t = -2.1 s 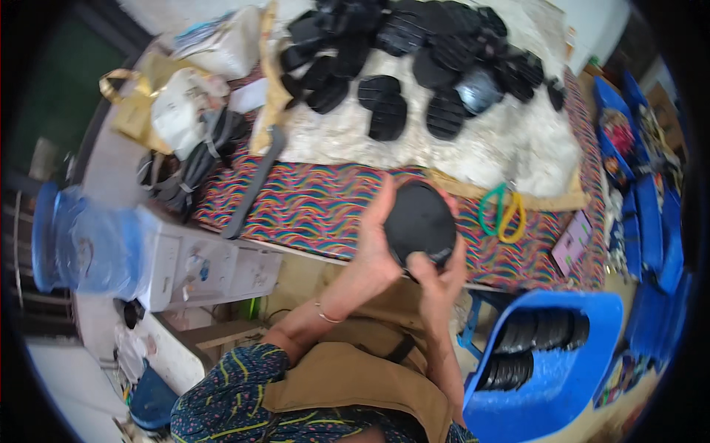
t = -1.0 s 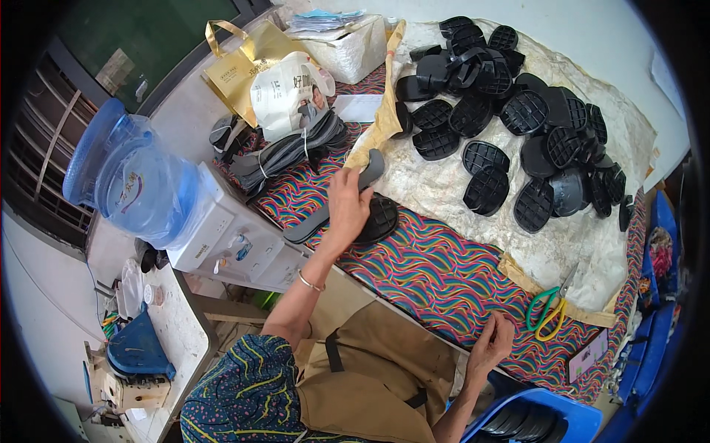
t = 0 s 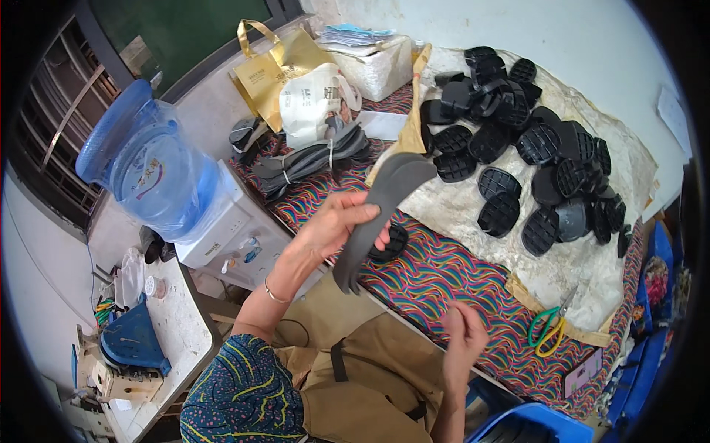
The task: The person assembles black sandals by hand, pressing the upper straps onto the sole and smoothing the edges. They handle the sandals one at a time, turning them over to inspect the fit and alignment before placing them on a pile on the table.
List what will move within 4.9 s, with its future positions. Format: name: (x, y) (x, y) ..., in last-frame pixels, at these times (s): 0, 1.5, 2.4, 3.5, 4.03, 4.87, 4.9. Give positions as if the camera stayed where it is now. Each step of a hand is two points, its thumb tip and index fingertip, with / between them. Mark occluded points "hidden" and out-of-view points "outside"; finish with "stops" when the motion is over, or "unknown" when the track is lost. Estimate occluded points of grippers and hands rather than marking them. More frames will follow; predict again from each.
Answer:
black heel block with wrapped edge: (389, 240) (382, 234) (361, 224) stops
black heel block with grid underside: (499, 214) (499, 214) (497, 218) (459, 319) (469, 331) (476, 334) (476, 334)
stack of dark grey curved strips: (374, 216) (337, 201) stops
single dark grey curved strip: hidden (482, 369) (493, 347) (526, 362) (501, 337) stops
left hand: (376, 209)/(386, 212) (381, 257)/(382, 216) (499, 220)/(522, 209) (460, 322)/(465, 297) (474, 332)/(487, 305) (483, 328)/(494, 313) (483, 328)/(494, 313)
right hand: (457, 310)/(453, 304) (502, 352)/(494, 352) (500, 339)/(496, 341) (523, 362)/(521, 356) (499, 336)/(503, 323) stops

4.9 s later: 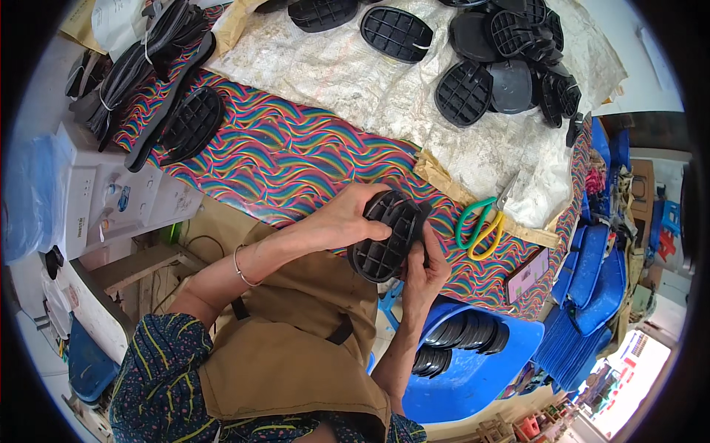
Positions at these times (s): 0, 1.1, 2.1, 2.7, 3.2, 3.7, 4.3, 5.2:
black heel block with grid underside: (384, 237) (387, 274) (354, 237) (347, 233) (345, 239) (347, 248) (345, 241) (365, 241)
single dark grey curved strip: (419, 238) (411, 299) (375, 250) (371, 249) (364, 257) (364, 280) (369, 274) (388, 255)
left hand: (389, 235)/(403, 210) (398, 262)/(410, 225) (356, 240)/(341, 216) (325, 221)/(346, 181) (350, 258)/(363, 226) (343, 274)/(357, 234) (343, 251)/(355, 216) (353, 251)/(401, 245)
right hand: (416, 241)/(424, 220) (394, 315)/(393, 294) (393, 261)/(400, 243) (385, 264)/(393, 245) (372, 272)/(384, 250) (380, 280)/(379, 268) (373, 288)/(385, 280) (383, 253)/(382, 246)

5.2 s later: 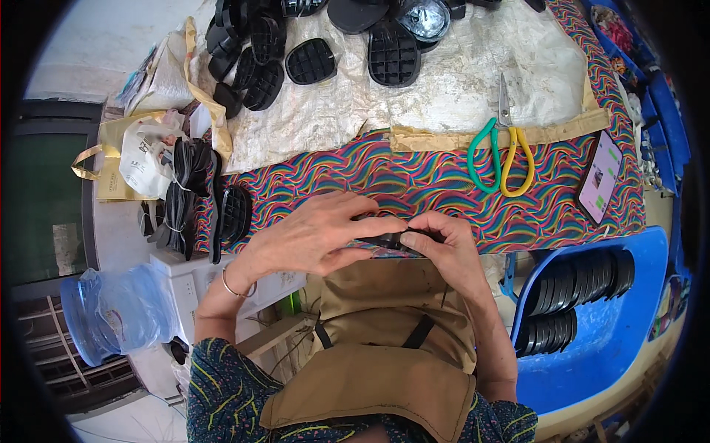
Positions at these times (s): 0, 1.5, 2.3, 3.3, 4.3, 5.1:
black heel block with grid underside: (377, 236) (323, 330) (342, 305) (363, 291) (393, 311) (395, 304)
single dark grey curved strip: (406, 238) (368, 308) (379, 277) (393, 248) (409, 263) (401, 254)
left hand: (366, 249)/(402, 224) (323, 314)/(298, 277) (337, 282)/(313, 236) (350, 269)/(331, 223) (390, 292)/(372, 250) (405, 294)/(399, 238)
right hand: (405, 239)/(405, 233) (414, 333)/(421, 316) (397, 320)/(407, 313) (398, 332)/(414, 274) (435, 291)/(434, 264) (434, 283)/(436, 251)

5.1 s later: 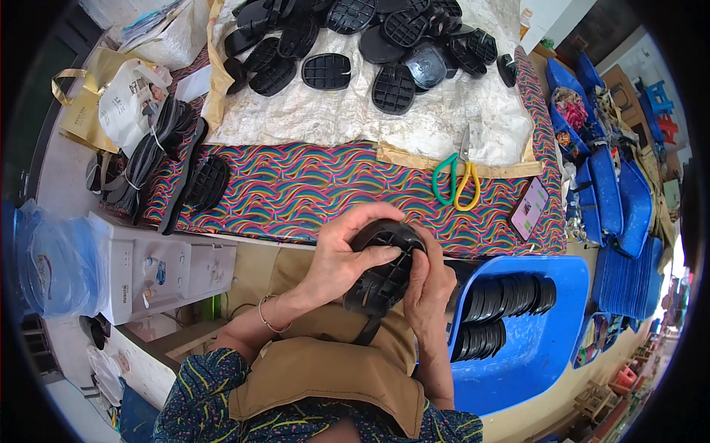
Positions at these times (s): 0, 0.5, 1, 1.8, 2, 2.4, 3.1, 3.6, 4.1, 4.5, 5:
black heel block with grid underside: (384, 267) (420, 273) (430, 263) (419, 269) (419, 268) (391, 259) (376, 275) (385, 251) (387, 247) (386, 218) (387, 212)
single dark grey curved strip: (394, 225) (412, 236) (423, 227) (418, 230) (418, 230) (391, 226) (389, 241) (394, 216) (392, 210) (390, 176) (389, 174)
left hand: (398, 255)/(397, 210) (370, 220)/(408, 210) (389, 254)/(405, 221) (404, 251)/(403, 224) (404, 253)/(404, 223) (391, 251)/(403, 217) (392, 263)/(417, 224) (386, 242)/(396, 202) (388, 235)/(392, 203) (380, 207)/(370, 173) (382, 205)/(364, 175)
right hand: (417, 250)/(417, 229) (461, 251)/(447, 230) (475, 257)/(469, 231) (459, 261)/(455, 237) (456, 260)/(452, 237) (444, 251)/(437, 229) (415, 249)/(408, 234) (420, 246)/(420, 223) (423, 236)/(422, 214) (417, 243)/(411, 222) (401, 241)/(394, 231)

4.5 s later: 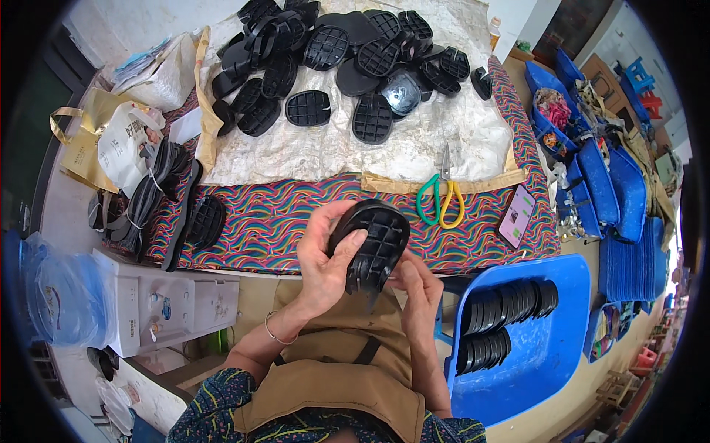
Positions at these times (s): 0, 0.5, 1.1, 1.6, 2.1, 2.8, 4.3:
black heel block with grid underside: (369, 245) (371, 239) (367, 231) (375, 230) (386, 244) (379, 248) (387, 242)
single dark grey curved strip: (369, 206) (370, 203) (363, 195) (375, 221) (386, 240) (375, 243) (390, 232)
left hand: (363, 235)/(351, 205) (364, 233)/(346, 207) (352, 225)/(334, 206) (377, 229)/(379, 213) (367, 246)/(379, 208) (375, 246)/(372, 208) (376, 237)/(376, 217)
right hand: (404, 264)/(397, 246) (388, 264)/(382, 256) (389, 260)/(375, 277) (410, 244)/(413, 226) (402, 258)/(407, 234) (381, 256)/(376, 231) (395, 243)/(404, 233)

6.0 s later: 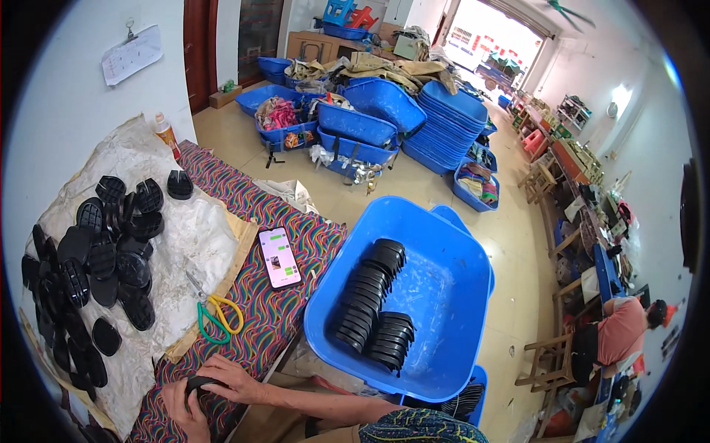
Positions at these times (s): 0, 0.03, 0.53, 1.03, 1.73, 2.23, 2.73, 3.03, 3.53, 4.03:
black heel block with grid underside: (204, 393) (204, 394) (204, 390) (203, 386) (198, 381) stops
left hand: (190, 391)/(184, 385) (191, 392)/(185, 385) (192, 389)/(187, 381) (192, 383)/(185, 376) (195, 375)/(188, 367) (197, 380)/(190, 373) (193, 381)/(187, 369) (188, 381)/(182, 370) (192, 381)/(179, 366) (192, 389)/(176, 366)

